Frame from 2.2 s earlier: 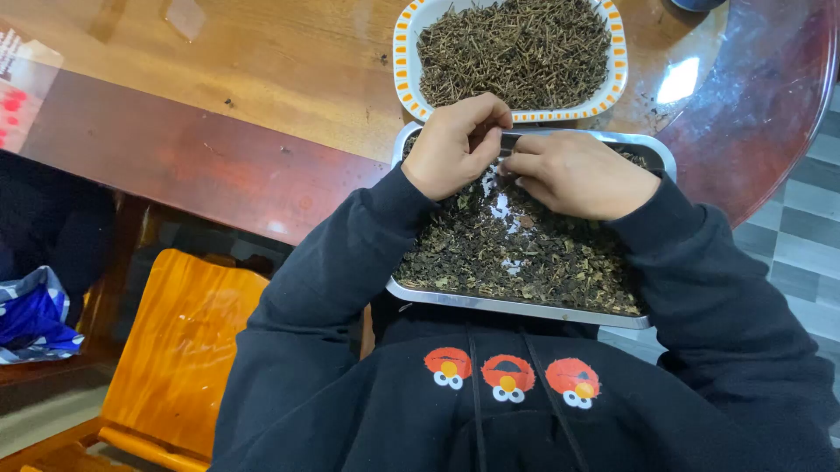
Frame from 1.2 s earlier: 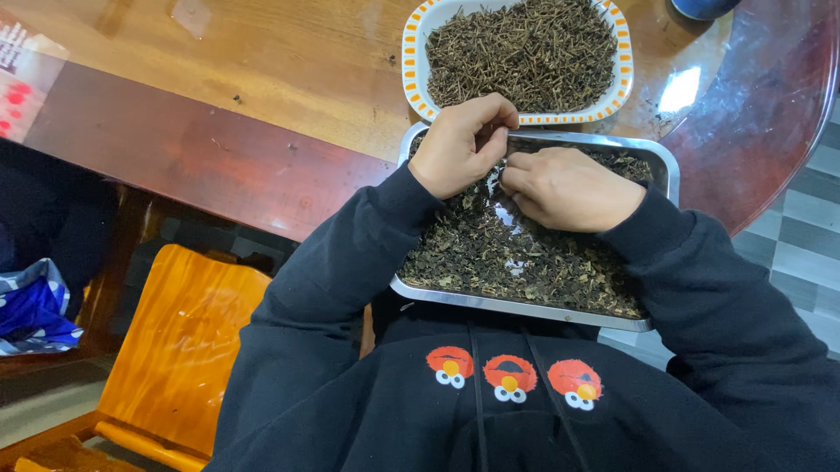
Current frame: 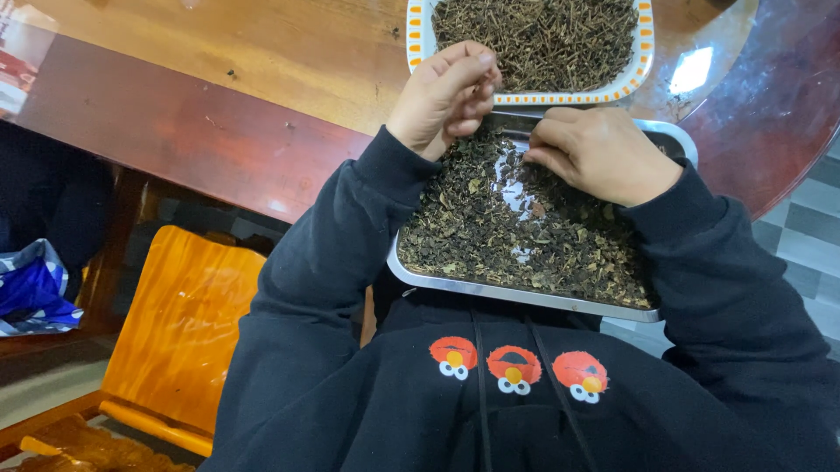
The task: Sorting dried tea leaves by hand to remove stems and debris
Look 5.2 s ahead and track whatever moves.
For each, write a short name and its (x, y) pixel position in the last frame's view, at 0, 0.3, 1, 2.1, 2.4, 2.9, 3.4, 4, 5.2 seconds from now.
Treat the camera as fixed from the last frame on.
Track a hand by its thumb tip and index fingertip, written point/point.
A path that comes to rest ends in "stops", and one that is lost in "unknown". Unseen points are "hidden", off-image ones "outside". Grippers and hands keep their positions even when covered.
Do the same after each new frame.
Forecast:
thin brown tea stem: (517, 155) (535, 135) hidden hidden hidden hidden hidden hidden hidden
left hand: (494, 60)/(488, 71) (503, 79)/(510, 75) (502, 92)/(516, 97) (495, 85)/(511, 88) (496, 88)/(511, 90) (556, 197)/(549, 196) (562, 250)/(550, 250) (558, 142)/(555, 140) (571, 175)/(576, 145)
right hand: (526, 156)/(538, 147) (553, 130)/(546, 128) (514, 170)/(517, 161) (490, 206)/(500, 203) (522, 188)/(519, 182) (553, 153)/(545, 155) (547, 151)/(544, 156) (554, 142)/(524, 138) (600, 16)/(577, 23)

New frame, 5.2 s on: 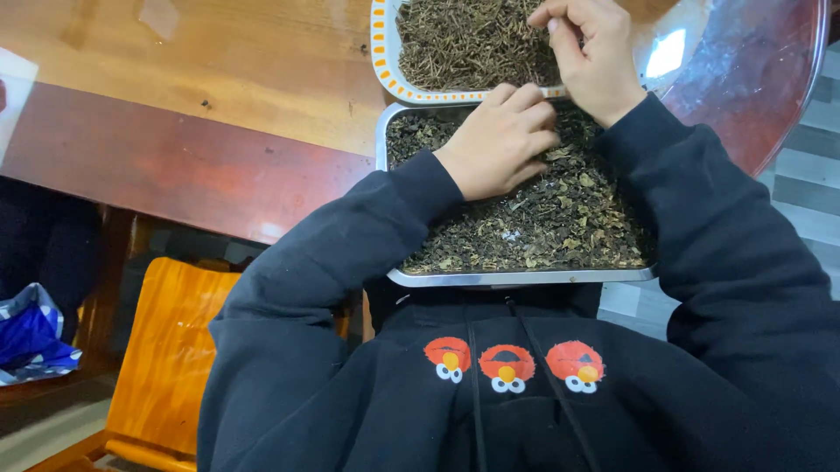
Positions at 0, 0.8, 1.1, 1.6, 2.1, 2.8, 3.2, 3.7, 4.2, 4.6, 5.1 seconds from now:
left hand: (547, 171)/(548, 142) (498, 120)/(491, 123) (496, 147)/(510, 148) (514, 159)/(501, 156) (479, 134)/(479, 125) (492, 149)/(495, 144) (506, 183)/(507, 163) (501, 169)/(504, 173) (497, 144)/(506, 140) (506, 157)/(516, 156) (501, 126)/(498, 123)
right hand: (556, 16)/(535, 25) (523, 114)/(513, 108) (536, 134)/(525, 133) (540, 130)/(519, 126) (530, 141)/(520, 136) (538, 129)/(534, 122) (563, 48)/(545, 37) (543, 78)/(527, 82) (541, 80)/(527, 83) (538, 79)/(525, 83) (541, 138)/(529, 138)

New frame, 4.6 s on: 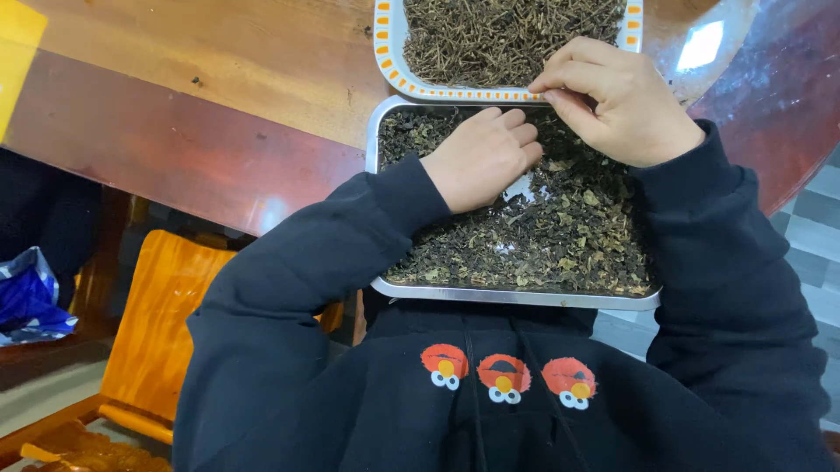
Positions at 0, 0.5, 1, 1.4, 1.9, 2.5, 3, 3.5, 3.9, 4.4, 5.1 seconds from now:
left hand: (511, 163)/(521, 162) (505, 133)/(502, 130) (503, 120)/(520, 106) (501, 116)/(513, 118) (499, 112)/(512, 112) (494, 104)/(509, 105) (494, 103)/(509, 104) (495, 102)/(509, 104) (477, 62)/(488, 37) (507, 138)/(505, 125) (516, 146)/(506, 145)
right hand: (550, 85)/(536, 88) (549, 147)/(536, 145) (551, 193)/(549, 189) (570, 176)/(559, 168) (531, 168)/(556, 166) (519, 165)/(522, 163) (498, 194)/(492, 184) (525, 161)/(525, 154) (532, 122)/(523, 115) (529, 148)/(540, 148) (540, 142)/(543, 138)

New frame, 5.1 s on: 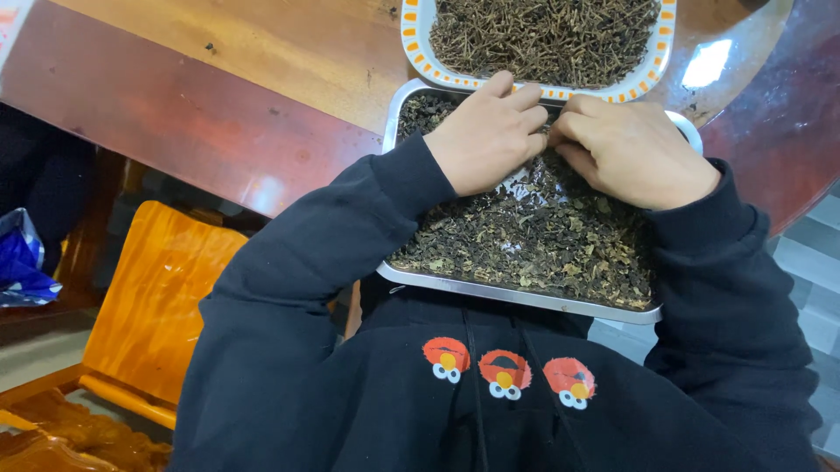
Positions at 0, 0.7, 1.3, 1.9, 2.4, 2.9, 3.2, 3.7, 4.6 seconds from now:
left hand: (538, 145)/(527, 143) (521, 87)/(525, 84) (522, 128)/(512, 126) (518, 141)/(520, 137) (511, 144)/(524, 121) (524, 91)/(521, 88) (517, 84)/(519, 81) (473, 40)/(500, 20) (508, 128)/(530, 129)
right hand: (563, 143)/(565, 138) (532, 169)/(533, 166) (592, 92)/(577, 88) (550, 144)/(556, 132) (552, 141)/(534, 120) (547, 152)/(530, 144) (521, 137)/(531, 134) (549, 108)/(551, 106) (598, 76)/(587, 75)

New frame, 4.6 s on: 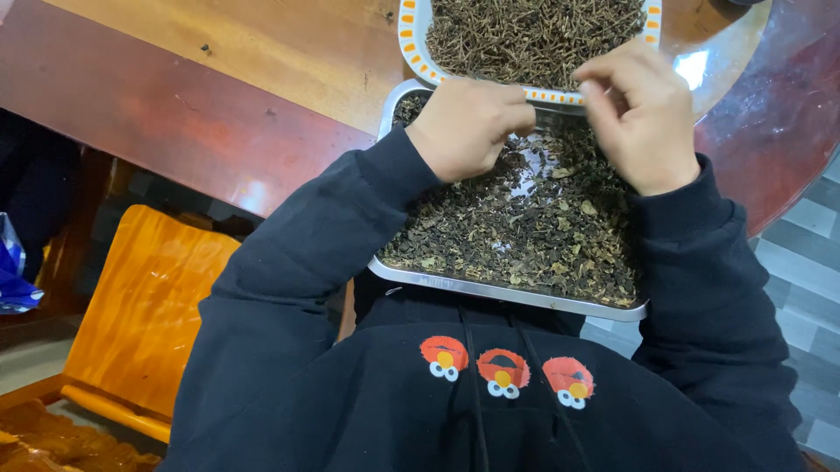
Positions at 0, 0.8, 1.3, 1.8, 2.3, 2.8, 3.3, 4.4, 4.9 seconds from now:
left hand: (504, 129)/(525, 130) (498, 137)/(503, 141) (493, 152)/(486, 150) (503, 136)/(502, 130) (503, 179)/(497, 169) (502, 151)/(502, 150) (506, 151)/(508, 147) (506, 131)/(501, 125) (509, 133)/(502, 126)
right hand: (591, 79)/(580, 77) (540, 146)/(542, 143) (566, 109)/(567, 108) (530, 184)/(527, 177) (537, 188)/(544, 181) (541, 174)/(544, 165) (540, 152)/(535, 151) (524, 173)/(523, 172) (542, 144)/(540, 142)

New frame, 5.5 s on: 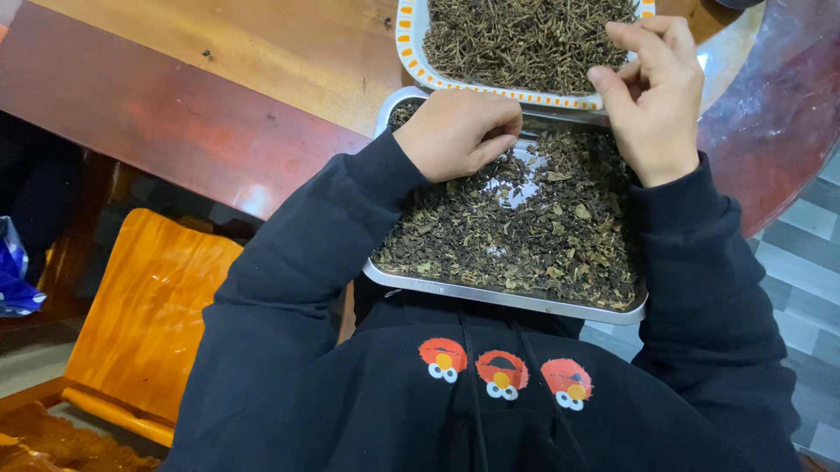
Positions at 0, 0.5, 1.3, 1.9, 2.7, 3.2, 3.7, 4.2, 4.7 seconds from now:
left hand: (510, 137)/(505, 135) (529, 172)/(530, 147) (509, 153)/(508, 143) (508, 155)/(499, 143) (512, 219)/(511, 174) (509, 242)/(517, 202) (514, 220)/(535, 192) (512, 202)/(516, 188) (497, 175)/(517, 175)
right hand: (596, 68)/(608, 31) (599, 140)/(612, 135) (561, 169)/(551, 158) (546, 156)/(542, 144) (567, 146)/(561, 146) (563, 201)/(542, 212) (568, 169)/(553, 177) (569, 182)/(566, 181) (606, 95)/(601, 93)

